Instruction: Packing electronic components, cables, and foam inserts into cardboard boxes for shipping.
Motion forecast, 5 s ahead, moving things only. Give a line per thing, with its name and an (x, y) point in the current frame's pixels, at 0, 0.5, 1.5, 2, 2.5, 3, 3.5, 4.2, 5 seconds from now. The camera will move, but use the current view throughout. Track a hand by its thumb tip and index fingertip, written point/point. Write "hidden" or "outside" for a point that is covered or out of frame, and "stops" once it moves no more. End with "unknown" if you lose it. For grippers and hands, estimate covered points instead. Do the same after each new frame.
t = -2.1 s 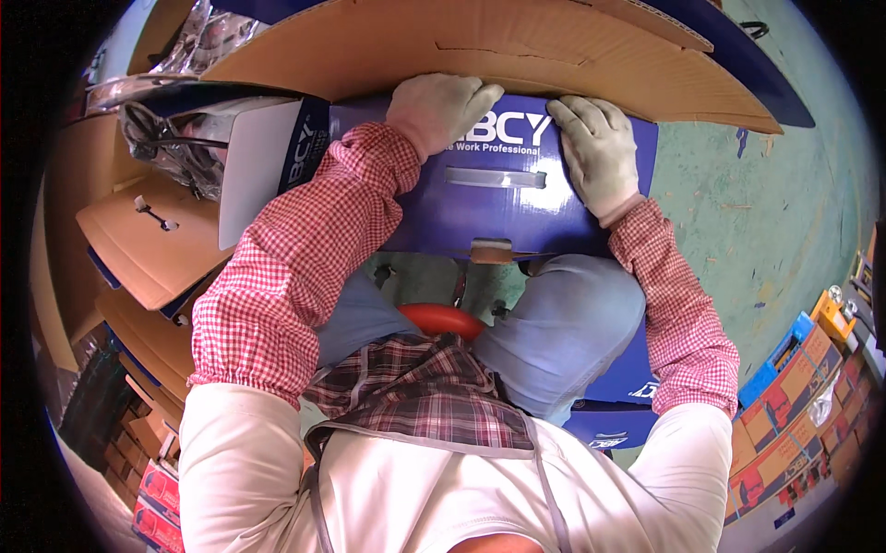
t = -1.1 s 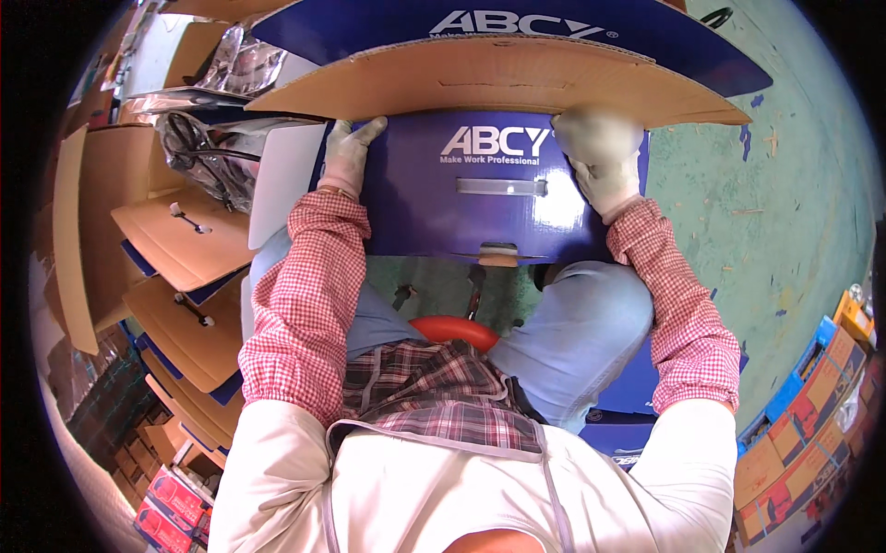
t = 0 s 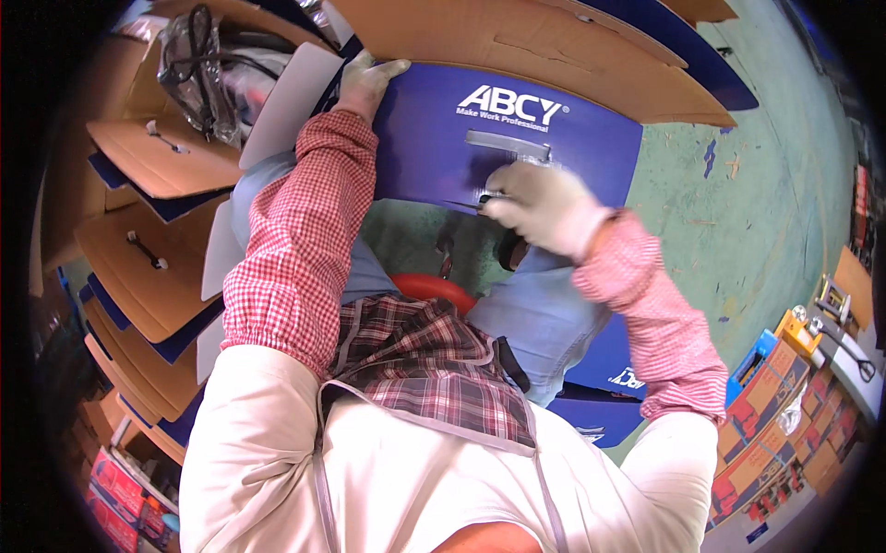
blue ABCY cardboard box with handle: (498, 145) (503, 143) (516, 141) (517, 140) (500, 139) stops
left hand: (406, 63)/(398, 47) (423, 58)/(413, 44) (422, 57)/(411, 45) (422, 58)/(412, 45) (405, 59)/(408, 49) (436, 143)/(439, 88) (444, 189)/(487, 138) (450, 206)/(486, 161) (467, 199)/(496, 186)
right hand: (492, 206)/(498, 191) (464, 239)/(467, 233) (567, 218)/(571, 207) (570, 154)/(574, 132) (614, 154)/(608, 137) (533, 222)/(550, 169) (530, 202)/(519, 154) (532, 211)/(506, 173) (525, 215)/(525, 208)

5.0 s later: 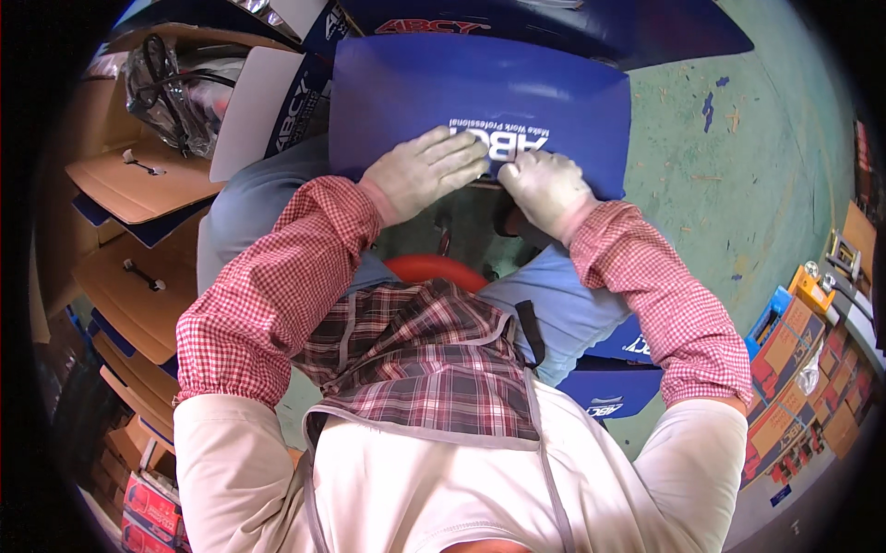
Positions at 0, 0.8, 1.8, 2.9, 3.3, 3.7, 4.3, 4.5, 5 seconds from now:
small brown cardboard scrap: hidden hidden hidden hidden hidden hidden (502, 132) (544, 134) (641, 149)
left hand: (452, 175)/(481, 158) (460, 177)/(490, 140) (459, 173)/(499, 142) (453, 193)/(484, 179) (470, 193)/(497, 172) (475, 188)/(502, 174) stops
right hand: (516, 185)/(515, 177) (539, 189)/(539, 164) (521, 184)/(530, 174) (517, 208)/(520, 199) (505, 166)/(509, 163) (498, 116)/(501, 100) (509, 138)/(509, 124) (598, 130)/(596, 123) (501, 111)/(502, 98)

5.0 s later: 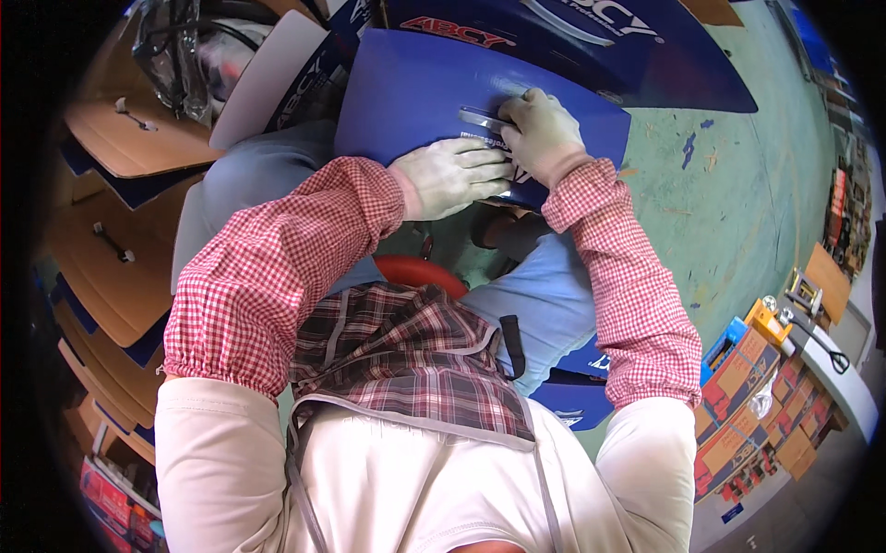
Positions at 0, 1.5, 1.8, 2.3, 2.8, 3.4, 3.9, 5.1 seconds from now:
blue ABCY cardboard box with handle: (482, 119) (477, 122) (486, 118) (487, 117) (487, 118) (479, 139) (483, 121) (485, 109)
thin metal pick tool: hidden hidden (479, 186) (469, 181) (489, 186) (511, 192) hidden (494, 179)
left hand: (474, 195)/(502, 183) (471, 201)/(499, 184) (453, 193)/(486, 166) (442, 196)/(463, 170) (426, 181)/(481, 154) (440, 201)/(476, 187) (442, 193)/(487, 167) (464, 177)/(463, 171)
right hand: (506, 125)/(508, 112) (538, 121)/(539, 127) (495, 204)/(494, 189) (476, 198)/(478, 184) (502, 200)/(509, 180) (505, 222)/(504, 217) (536, 209)/(548, 203) (525, 192)/(528, 184)

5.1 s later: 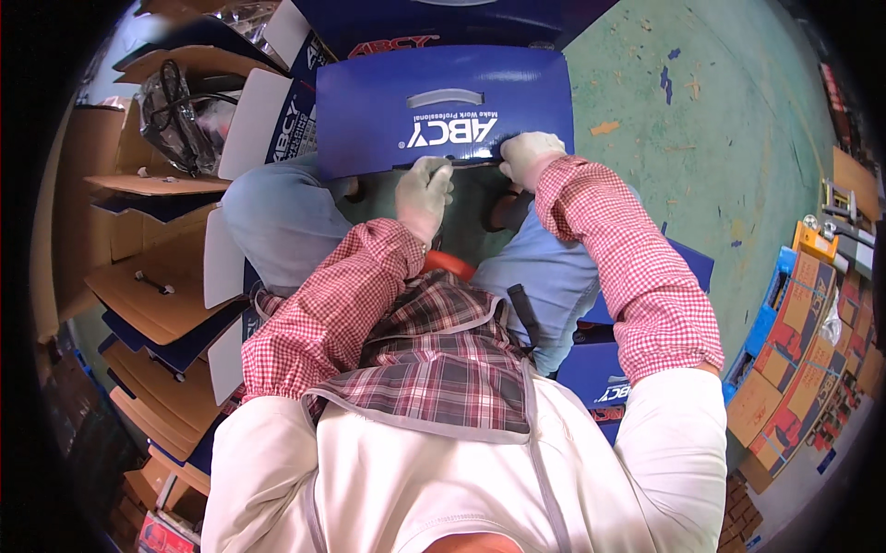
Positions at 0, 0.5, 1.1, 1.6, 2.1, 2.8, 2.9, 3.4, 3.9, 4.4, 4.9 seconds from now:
left hand: (446, 169)/(447, 165) (441, 179)/(443, 178) (433, 180)/(434, 180) (447, 165)/(452, 173) (450, 161)/(460, 174) (446, 170)/(464, 178) (447, 171)/(465, 179) (449, 164)/(465, 176) (447, 172)/(464, 178) (447, 172)/(461, 179) (444, 162)/(459, 170)
right hand: (509, 167)/(512, 160) (458, 184)/(461, 171) (447, 182)/(449, 178) (457, 166)/(463, 162) (463, 169)/(471, 169) (460, 175)/(460, 173) (458, 173)/(458, 169) (459, 169)/(473, 173) (461, 178)/(470, 177) (469, 172)/(478, 169) (468, 176)/(479, 154)

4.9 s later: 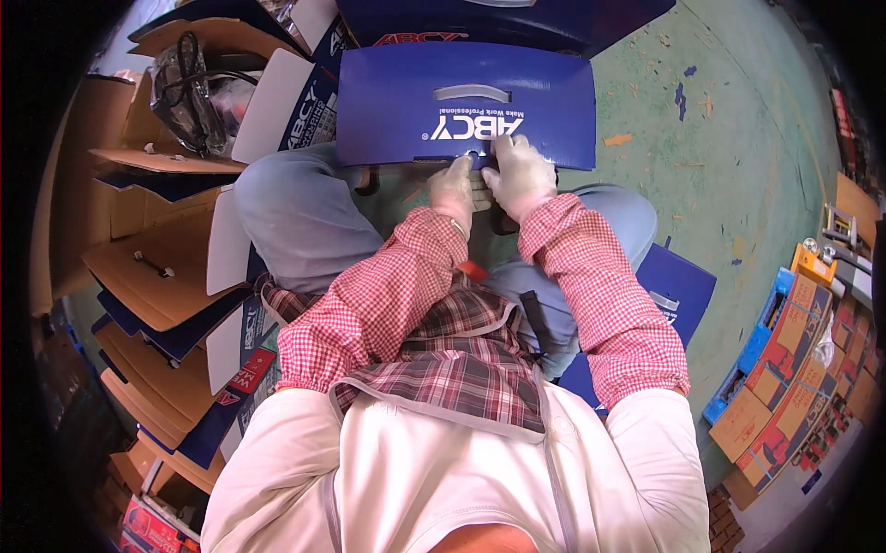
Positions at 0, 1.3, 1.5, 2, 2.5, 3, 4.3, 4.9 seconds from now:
blue ABCY cardboard box with handle: (468, 102) (473, 95) (477, 103) (485, 96) (479, 101) (470, 108) (698, 196) (713, 206)
left hand: (463, 154)/(476, 165) (463, 160)/(464, 125) (462, 138)/(463, 101) (481, 97)/(474, 96) (432, 84)/(422, 71) (366, 111)/(363, 122) (526, 120)/(519, 127) (498, 228)/(499, 223)
right hand: (486, 171)/(499, 149) (479, 157)/(475, 132) (478, 166)/(470, 147) (466, 166)/(469, 146) (479, 153)/(486, 144) (456, 114)/(459, 102) (717, 212)/(720, 219) (620, 164)/(618, 159)

